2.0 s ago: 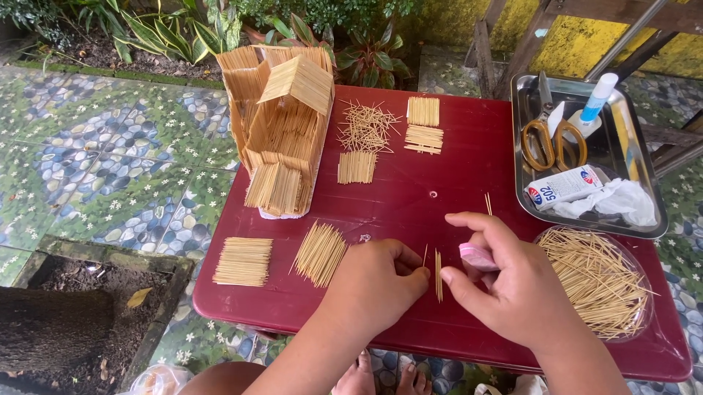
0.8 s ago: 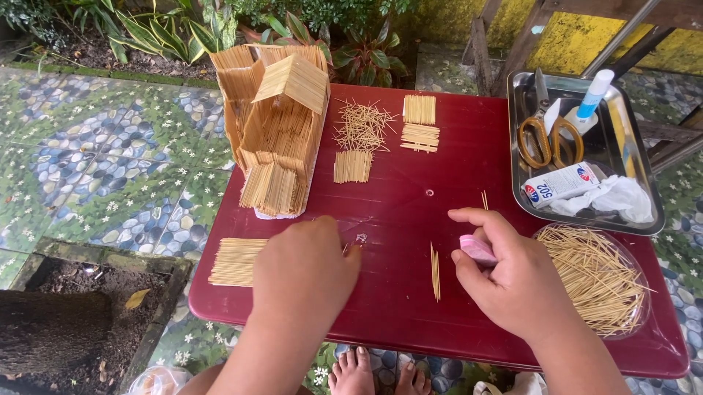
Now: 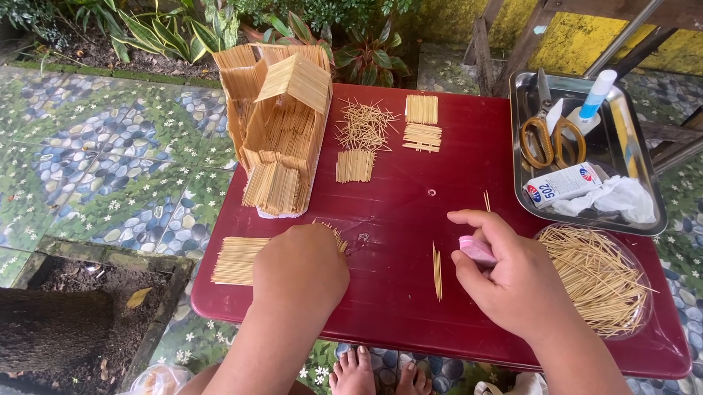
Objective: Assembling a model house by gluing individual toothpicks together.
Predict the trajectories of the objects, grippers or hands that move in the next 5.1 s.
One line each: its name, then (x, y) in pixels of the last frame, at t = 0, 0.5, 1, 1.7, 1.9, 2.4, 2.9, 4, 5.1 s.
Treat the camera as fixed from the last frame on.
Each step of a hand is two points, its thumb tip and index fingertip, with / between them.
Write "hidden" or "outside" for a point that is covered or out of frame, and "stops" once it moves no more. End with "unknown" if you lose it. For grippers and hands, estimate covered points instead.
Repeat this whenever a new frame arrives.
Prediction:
small pink stick-shaped tool: (476, 249) (475, 249) (476, 249) (474, 250) (474, 250) (475, 250) (444, 246) (443, 243) (436, 249)
wooden toothpick: hidden hidden hidden hidden hidden hidden (425, 242) (425, 257) (408, 240)
left hand: (316, 259)/(321, 265) (326, 254)/(318, 263) (317, 253)/(320, 262) (321, 250)/(319, 261) (326, 249)/(319, 261) (336, 239)/(327, 258) (424, 257)/(428, 251) (425, 262)/(425, 272) (421, 242)/(413, 255)
right hand: (457, 258)/(452, 221) (458, 257)/(451, 220) (457, 258)/(451, 221) (456, 259)/(451, 222) (457, 258)/(450, 222) (457, 259)/(450, 222) (443, 253)/(443, 279) (437, 254)/(431, 263) (434, 257)/(428, 276)

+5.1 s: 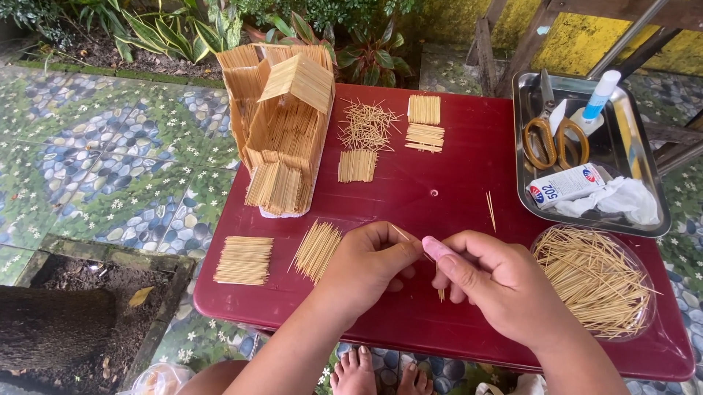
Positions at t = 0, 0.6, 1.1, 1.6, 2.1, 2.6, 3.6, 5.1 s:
small pink stick-shaped tool: (437, 249) (459, 230) (446, 242) (456, 233) (478, 239) (464, 262) stops
wooden toothpick: (410, 240) (432, 257) (430, 264) (429, 263) (431, 255) (427, 260) (431, 263) (434, 261)
left hand: (422, 242)/(415, 255) (434, 267)/(431, 277) (440, 271)/(426, 276) (434, 269)/(430, 278) (436, 263)/(430, 278) (437, 263)/(435, 266) (438, 262)/(429, 276) (443, 268)/(433, 280)
right hand: (435, 257)/(429, 276) (458, 239)/(458, 262) (445, 257)/(447, 277) (452, 246)/(453, 264) (469, 242)/(460, 250) (423, 302)/(428, 235) (418, 308)/(428, 235) (425, 300)/(430, 236)

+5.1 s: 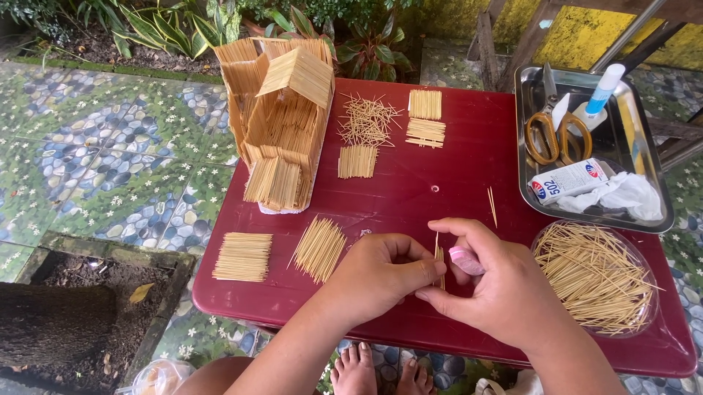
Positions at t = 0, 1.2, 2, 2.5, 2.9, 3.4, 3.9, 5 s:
wooden toothpick: (435, 258) (435, 257) (434, 257) (431, 258) (433, 257) (432, 258) (429, 261) (422, 269)
left hand: (444, 264)/(434, 277) (435, 273)/(429, 279) (436, 269)/(429, 277) (424, 273)/(430, 278) (426, 273)/(430, 276) (429, 270)/(431, 278) (438, 257)/(429, 264) (424, 246)/(427, 261)

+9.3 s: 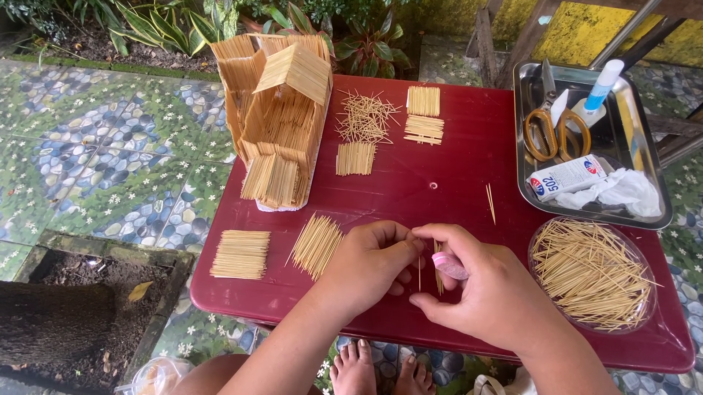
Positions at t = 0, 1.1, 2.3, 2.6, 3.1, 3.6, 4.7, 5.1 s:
wooden toothpick: (420, 267) (419, 266) (427, 255) stops
left hand: (419, 242)/(418, 255) (417, 242)/(419, 255) (437, 255)/(421, 265) (433, 256)/(422, 267) (419, 259)/(429, 265) (436, 258)/(421, 267) (429, 255)/(426, 267) (436, 256)/(423, 267)

